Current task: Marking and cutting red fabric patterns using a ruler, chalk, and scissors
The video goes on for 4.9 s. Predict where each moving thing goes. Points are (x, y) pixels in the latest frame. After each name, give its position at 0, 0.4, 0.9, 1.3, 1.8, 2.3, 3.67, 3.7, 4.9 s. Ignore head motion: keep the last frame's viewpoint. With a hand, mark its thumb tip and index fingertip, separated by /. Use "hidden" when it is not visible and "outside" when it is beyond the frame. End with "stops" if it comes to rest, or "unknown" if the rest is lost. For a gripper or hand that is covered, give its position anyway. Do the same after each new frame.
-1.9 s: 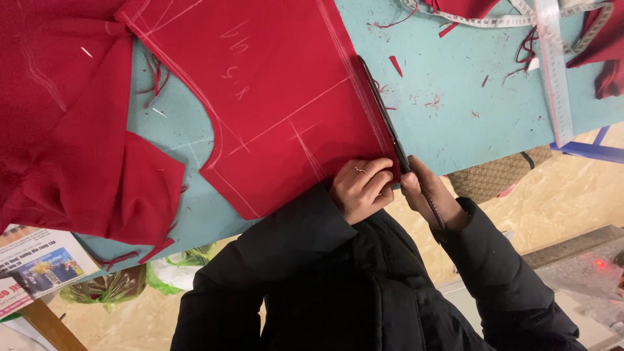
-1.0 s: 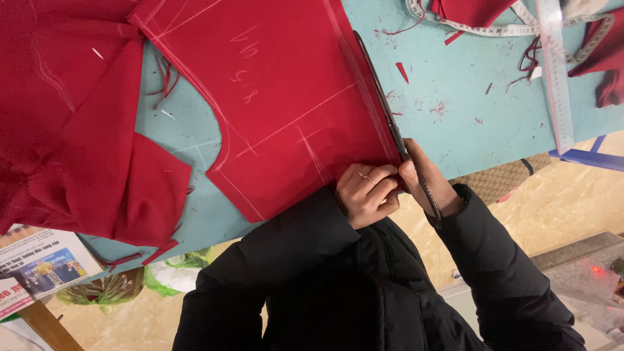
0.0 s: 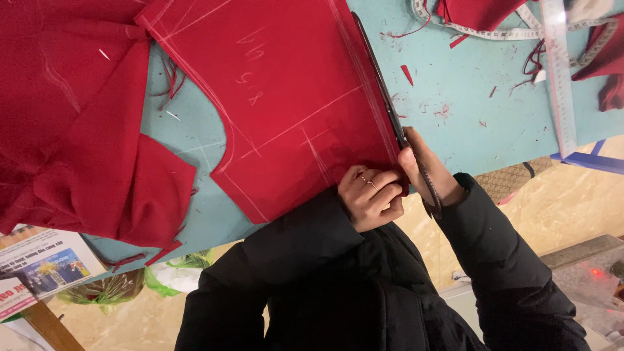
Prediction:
large black tailor's scissors: (395, 119) (396, 121) (389, 107) (389, 106) (384, 91) (384, 92) (379, 76) (379, 76) (459, 177)
left hand: (395, 188)/(397, 193) (394, 188)/(397, 194) (394, 191)/(396, 196) (393, 193)/(396, 197) (393, 196)/(394, 199) (395, 197)/(392, 199) (390, 197)/(391, 201) (390, 197)/(392, 201) (405, 181)/(405, 170)
right hand: (397, 149)/(385, 132) (400, 144)/(388, 138) (388, 131)/(373, 111) (391, 126)/(376, 121) (386, 116)/(377, 111) (384, 107)/(376, 110) (387, 93)/(385, 112) (387, 93)/(385, 112) (478, 194)/(438, 189)

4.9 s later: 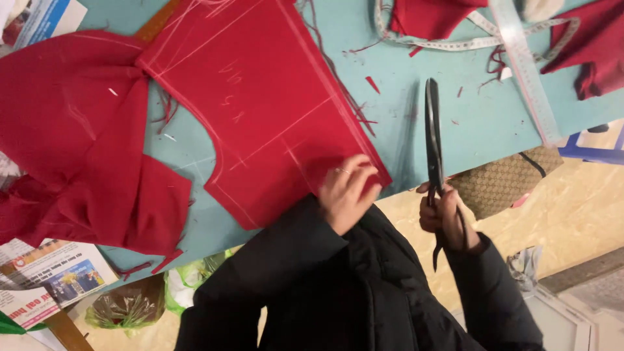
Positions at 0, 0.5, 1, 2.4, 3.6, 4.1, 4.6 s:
large black tailor's scissors: (435, 174) (445, 195) (451, 185) (444, 215) (418, 208) stops
long thin red fabric trimming: (329, 66) (345, 93) (384, 40) stops
left hand: (375, 179)/(374, 169) (334, 85)/(337, 87) (367, 65)/(367, 42) (385, 189)/(381, 184) (382, 181)/(386, 184) stops
right hand: (452, 187)/(418, 187) (464, 214)/(425, 215) (465, 207)/(432, 199) (467, 242)/(426, 229) (440, 239)/(407, 213) (423, 235)/(408, 209) (423, 234)/(407, 210)

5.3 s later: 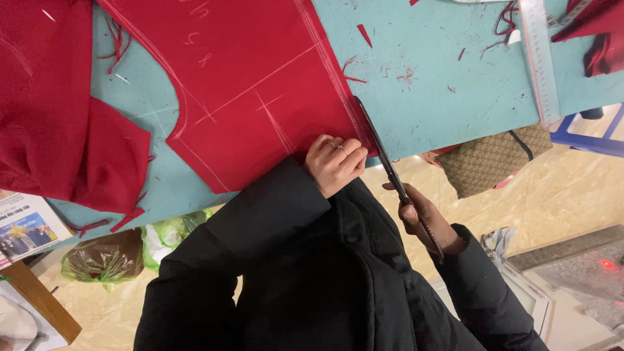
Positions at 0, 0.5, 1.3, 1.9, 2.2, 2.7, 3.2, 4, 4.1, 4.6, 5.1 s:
large black tailor's scissors: (396, 181) (392, 175) (389, 171) (411, 163) (436, 167) (419, 169) (418, 200) (416, 211) (415, 211) (404, 196) (401, 193)
left hand: (360, 146)/(361, 153) (359, 147)/(360, 154) (357, 148)/(359, 156) (367, 150)/(365, 152) (371, 163)/(363, 165) (356, 178)/(354, 170) (360, 165)/(359, 160) (357, 152)/(356, 161) (354, 151)/(355, 164) stops
right hand: (405, 205)/(385, 187) (407, 199)/(380, 183) (394, 194)/(382, 180) (425, 190)/(394, 173) (451, 197)/(413, 173) (442, 199)/(399, 176) (444, 232)/(401, 201) (443, 245)/(401, 232) (442, 242)/(400, 228) (422, 227)/(393, 195) (412, 223)/(398, 192)

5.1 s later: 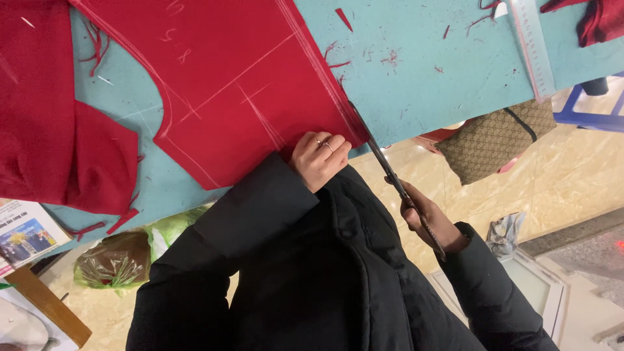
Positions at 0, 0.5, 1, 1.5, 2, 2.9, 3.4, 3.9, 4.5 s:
large black tailor's scissors: (393, 179) (393, 180) (391, 175) (390, 174) (390, 176) (411, 177) (400, 163) (404, 163) (418, 184)
left hand: (336, 142)/(344, 149) (336, 139)/(341, 151) (336, 139)/(341, 152) (338, 139)/(341, 151) (341, 140)/(341, 150) (349, 161)/(337, 160) (342, 158)/(336, 155) (346, 163)/(343, 156) (344, 164)/(346, 154)
right hand: (404, 209)/(390, 179) (406, 206)/(387, 184) (403, 201)/(383, 181) (396, 198)/(384, 180) (396, 199)/(383, 184) (432, 206)/(394, 181) (425, 194)/(382, 171) (429, 194)/(387, 171) (440, 212)/(398, 191)

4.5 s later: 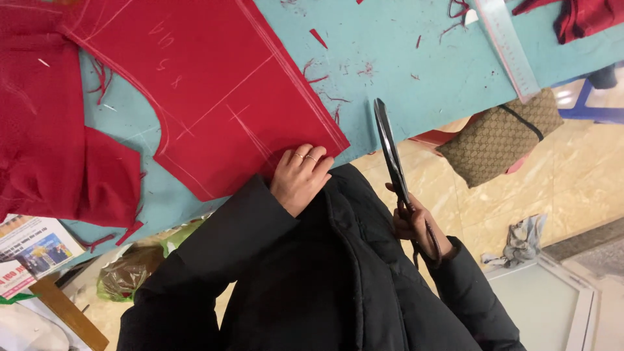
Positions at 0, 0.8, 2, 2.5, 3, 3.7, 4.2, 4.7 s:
large black tailor's scissors: (400, 185) (397, 210) (393, 205) (387, 195) (387, 192) (389, 194) (384, 188) (383, 187)
left hand: (330, 170)/(330, 160) (329, 155)/(327, 155) (332, 148)/(330, 152) stops
right hand: (420, 211)/(383, 193) (418, 234)/(386, 215) (415, 234)/(382, 211) (400, 221)/(377, 195) (398, 220)/(383, 195) (400, 214)/(379, 200) (397, 210)/(374, 196) (391, 209)/(378, 197)

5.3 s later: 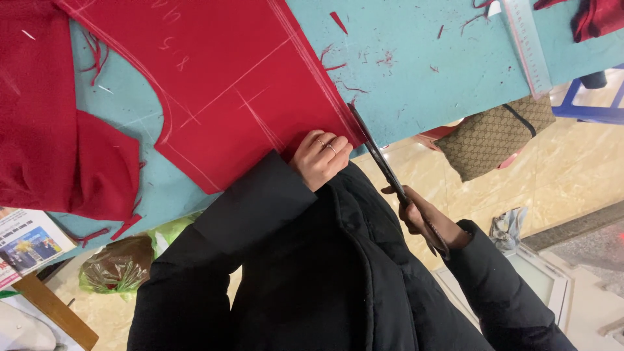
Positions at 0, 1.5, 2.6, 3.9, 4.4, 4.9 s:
large black tailor's scissors: (395, 182) (385, 171) (404, 104) (372, 134) (353, 134) (333, 103)
chalk-marked red fabric pattern piece: (223, 76) (223, 76) (223, 76) (202, 53) (206, 49) (193, 44)
left hand: (349, 141)/(343, 150) (346, 140)/(343, 150) (337, 132)/(338, 139) (330, 122)/(315, 84) (310, 91)/(312, 95) (303, 93)/(301, 89)
right hand: (408, 201)/(383, 193) (391, 192)/(383, 184) (397, 144)/(418, 109) (391, 168)/(363, 152) (380, 170)/(344, 153) (350, 139)/(334, 107)

